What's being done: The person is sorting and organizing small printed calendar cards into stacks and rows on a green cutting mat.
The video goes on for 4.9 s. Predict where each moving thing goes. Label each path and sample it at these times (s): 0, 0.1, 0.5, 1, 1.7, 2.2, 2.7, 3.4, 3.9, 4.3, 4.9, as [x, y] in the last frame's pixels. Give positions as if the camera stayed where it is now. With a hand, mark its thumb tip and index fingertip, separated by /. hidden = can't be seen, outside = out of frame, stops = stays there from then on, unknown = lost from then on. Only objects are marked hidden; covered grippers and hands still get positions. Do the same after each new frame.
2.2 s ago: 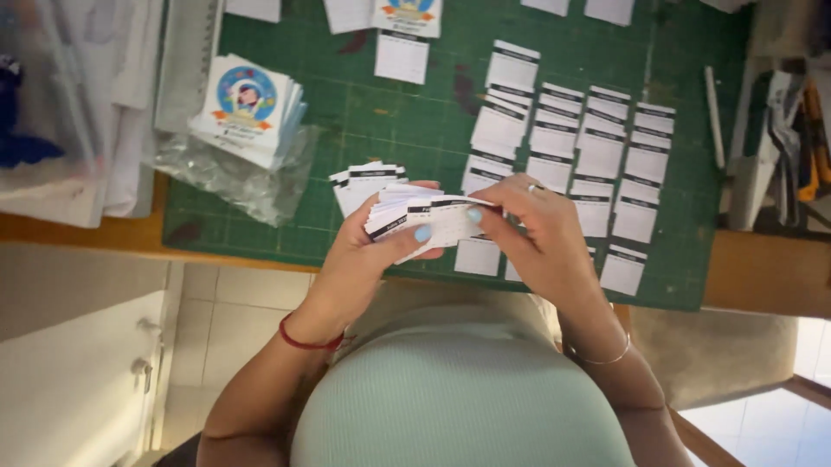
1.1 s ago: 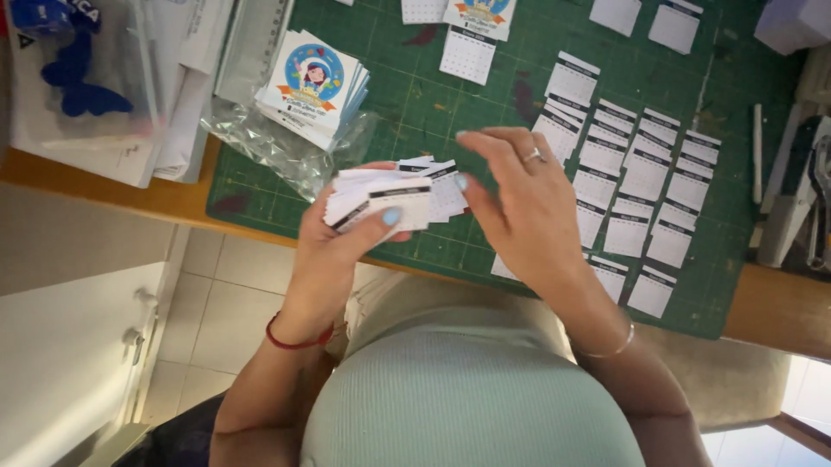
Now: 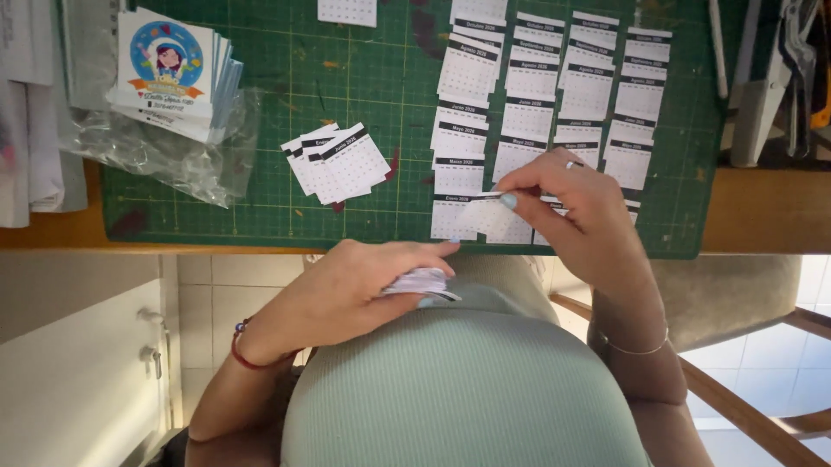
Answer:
fanned stack of small calendar cards: [419, 283] [424, 284] [427, 285] [427, 286] [431, 288] [418, 266] [452, 210] [489, 288] stops
small calendar card with black header: [486, 215] [486, 197] [494, 173] [482, 169] [455, 181] [458, 188] stops
small calendar card with black header: hidden hidden hidden hidden hidden hidden [494, 223] [575, 179] [560, 179] [553, 184] [516, 188]
left hand: [417, 296]/[450, 275] [426, 296]/[449, 279] [424, 289]/[437, 278] [423, 288]/[434, 278] [415, 287]/[437, 277] [417, 282]/[443, 239] [481, 244]/[493, 195] [480, 298]/[502, 281] [475, 292]/[489, 282] stops
right hand: [517, 196]/[499, 191] [526, 177]/[508, 176] [517, 157]/[507, 154] [518, 159]/[506, 146] [475, 183]/[461, 178] [522, 175]/[510, 175] [521, 213]/[524, 221] [605, 166]/[593, 160] [587, 167]/[577, 164] [582, 172]/[571, 166] [539, 178]/[521, 175]

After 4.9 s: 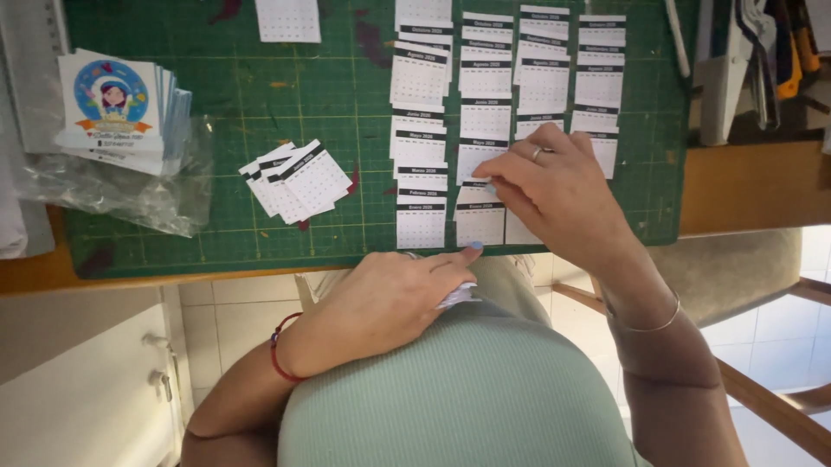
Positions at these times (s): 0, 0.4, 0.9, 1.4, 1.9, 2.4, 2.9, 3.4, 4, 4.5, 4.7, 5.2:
fanned stack of small calendar cards: [458, 296] [459, 294] [437, 237] [440, 229] [440, 231] [509, 297] [507, 296] [509, 293] [520, 289] [524, 295] [519, 290] [518, 289]
small calendar card with black header: hidden hidden [477, 253] [486, 234] [514, 214] [575, 177] [556, 177] [539, 191] [530, 192] [530, 195] [526, 193] [522, 191]
left hand: [446, 293]/[459, 286] [444, 299]/[469, 278] [462, 258]/[473, 224] [469, 262]/[468, 203] [467, 258]/[464, 195] [484, 308]/[524, 290] [478, 297]/[515, 280] [485, 290]/[522, 273] [489, 277]/[507, 277] [499, 284]/[523, 277] [486, 280]/[507, 277] [485, 278]/[506, 276]
right hand: [499, 177]/[481, 176] [494, 185]/[479, 173] [502, 259]/[506, 228] [510, 222]/[506, 217] [535, 210]/[535, 200] [601, 167]/[589, 164] [588, 170]/[578, 163] [556, 171]/[541, 178] [548, 182]/[535, 179] [542, 197]/[535, 192] [540, 192]/[525, 189] [548, 187]/[519, 174]

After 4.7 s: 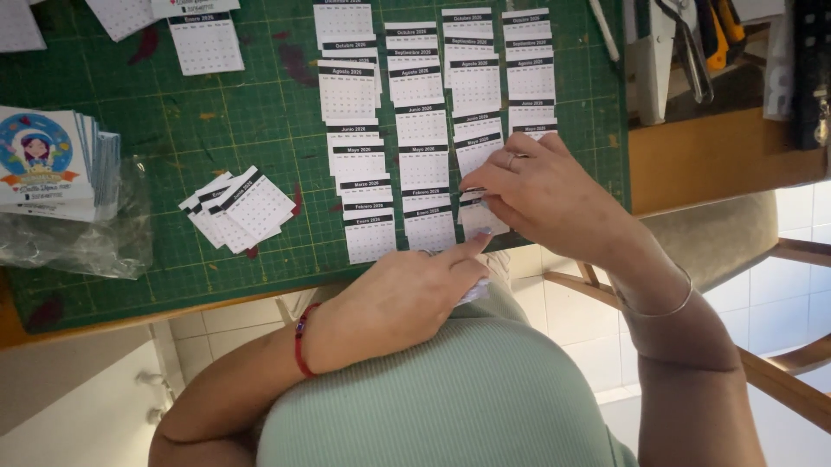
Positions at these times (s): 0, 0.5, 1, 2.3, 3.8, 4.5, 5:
fanned stack of small calendar cards: [475, 292] [474, 291] [453, 229] [526, 285] [523, 286] [525, 287] [470, 244]
small calendar card with black header: hidden hidden [483, 243] [576, 167] [555, 177] [535, 181] [536, 187]
left hand: [442, 287]/[463, 281] [440, 284]/[461, 280] [469, 248]/[488, 214] [487, 276]/[498, 287] [482, 277]/[493, 288] [482, 277]/[496, 289] [451, 268]/[498, 227]
right hand: [485, 193]/[471, 191] [493, 187]/[463, 177] [522, 204]/[516, 197] [601, 155]/[602, 153] [588, 166]/[574, 162] [551, 171]/[549, 164] [554, 154]/[546, 153]

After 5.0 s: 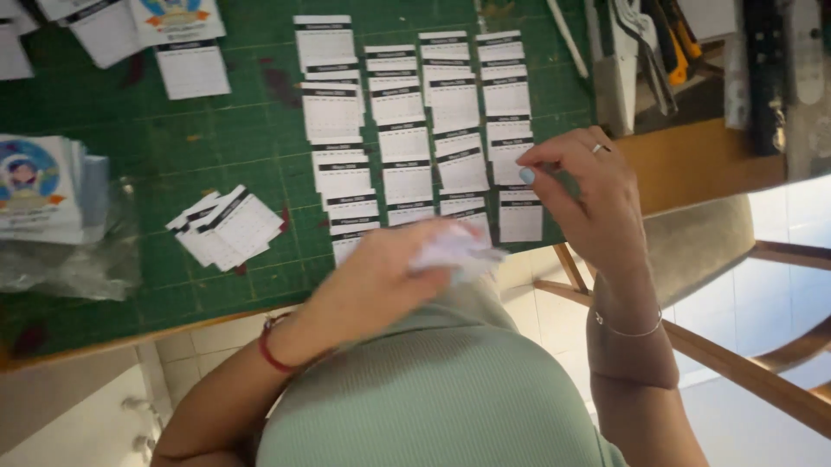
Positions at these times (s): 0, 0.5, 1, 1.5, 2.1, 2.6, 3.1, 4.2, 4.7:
fanned stack of small calendar cards: [454, 253] [330, 223] [292, 238] [229, 258] [127, 282] [115, 285] [207, 291] [181, 291] [148, 302]
small calendar card with black header: hidden [377, 225] [372, 201] [279, 243] [251, 218] [239, 224] [239, 224] hidden hidden
small calendar card with black header: hidden hidden hidden hidden [206, 239] [185, 247] [281, 270] [222, 221] [222, 221]
small calendar card with black header: hidden hidden hidden hidden hidden hidden hidden [225, 272] [209, 281]
left hand: [437, 277]/[480, 237] [366, 237]/[372, 196] [325, 251]/[318, 198] [269, 271]/[249, 219] [156, 287]/[126, 246] [127, 294]/[107, 253] [243, 297]/[228, 255] [201, 298]/[180, 260] [178, 301]/[161, 260]
right hand: [530, 166]/[523, 165] [390, 215]/[402, 201] [391, 179]/[377, 179] [297, 224]/[273, 218] [255, 196]/[250, 194] [214, 201]/[185, 189] [259, 268]/[264, 257] [234, 247]/[206, 245] [229, 259]/[223, 255]

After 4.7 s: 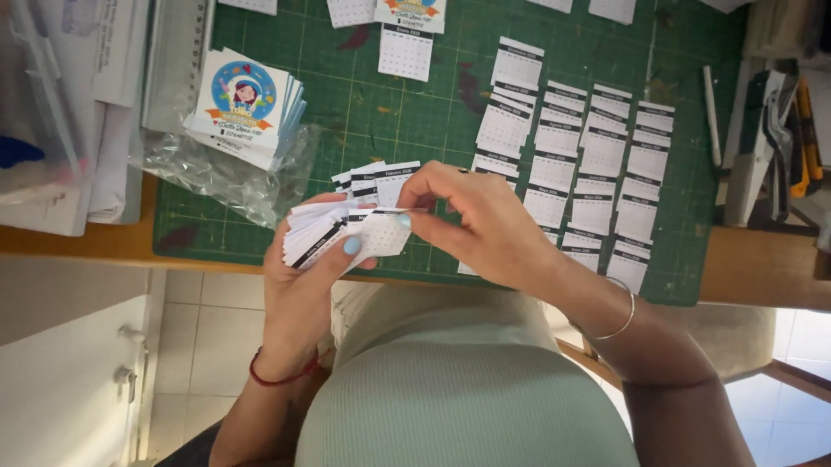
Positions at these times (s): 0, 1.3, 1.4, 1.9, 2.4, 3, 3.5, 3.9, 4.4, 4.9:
fanned stack of small calendar cards: [325, 233] [268, 227] [271, 226] [336, 224] [440, 233] [496, 180] [497, 169] hidden hidden hidden
small calendar card with black header: [379, 232] [375, 200] [383, 207] [429, 216] stops
small calendar card with black header: hidden [314, 215] [319, 214] [424, 202] [521, 190] [572, 45] [551, 53] [548, 52] [544, 47] [542, 54]
left hand: [355, 241]/[341, 201] [293, 229]/[264, 195] [296, 228]/[265, 193] [370, 234]/[350, 193] [462, 246]/[469, 207] [454, 165]/[486, 175] [458, 144]/[479, 163] [455, 139]/[469, 160] stops
right hand: [412, 218]/[409, 213] [396, 198]/[394, 197] [391, 189]/[395, 190] [460, 194]/[420, 181] [567, 187]/[553, 184] [607, 37]/[595, 29] [581, 42]/[576, 40] [579, 37]/[574, 38] [574, 37]/[571, 33] [574, 46]/[565, 40]

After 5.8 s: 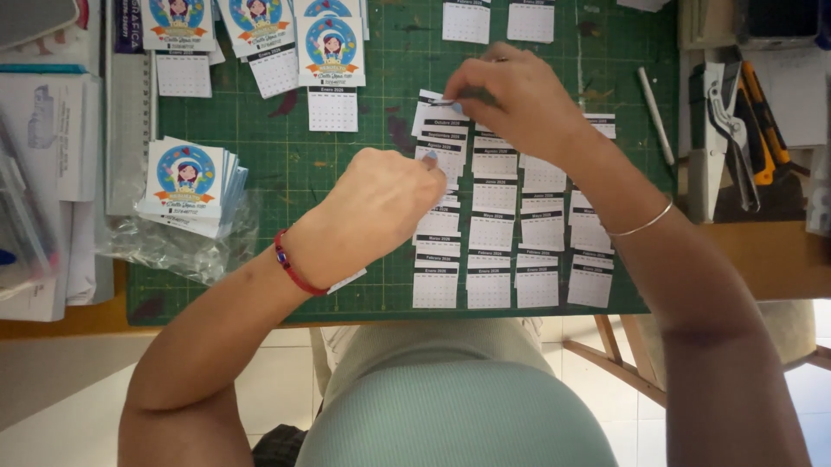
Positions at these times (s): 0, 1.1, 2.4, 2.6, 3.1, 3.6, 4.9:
slim white pen-shaped tool: [656, 115] [656, 115] [656, 115] [656, 115] [656, 115] [648, 80] [520, 105]
left hand: [399, 187]/[412, 201] [400, 185]/[414, 196] [393, 181]/[408, 198] [395, 184]/[416, 190] [389, 177]/[411, 191] [351, 123]/[374, 133] [362, 137]/[379, 155]
right hand: [462, 101]/[452, 98] [448, 111]/[440, 102] [449, 83]/[455, 88] [453, 81]/[457, 84] [457, 83]/[463, 75] [674, 95]/[679, 111] [527, 111]/[508, 105]

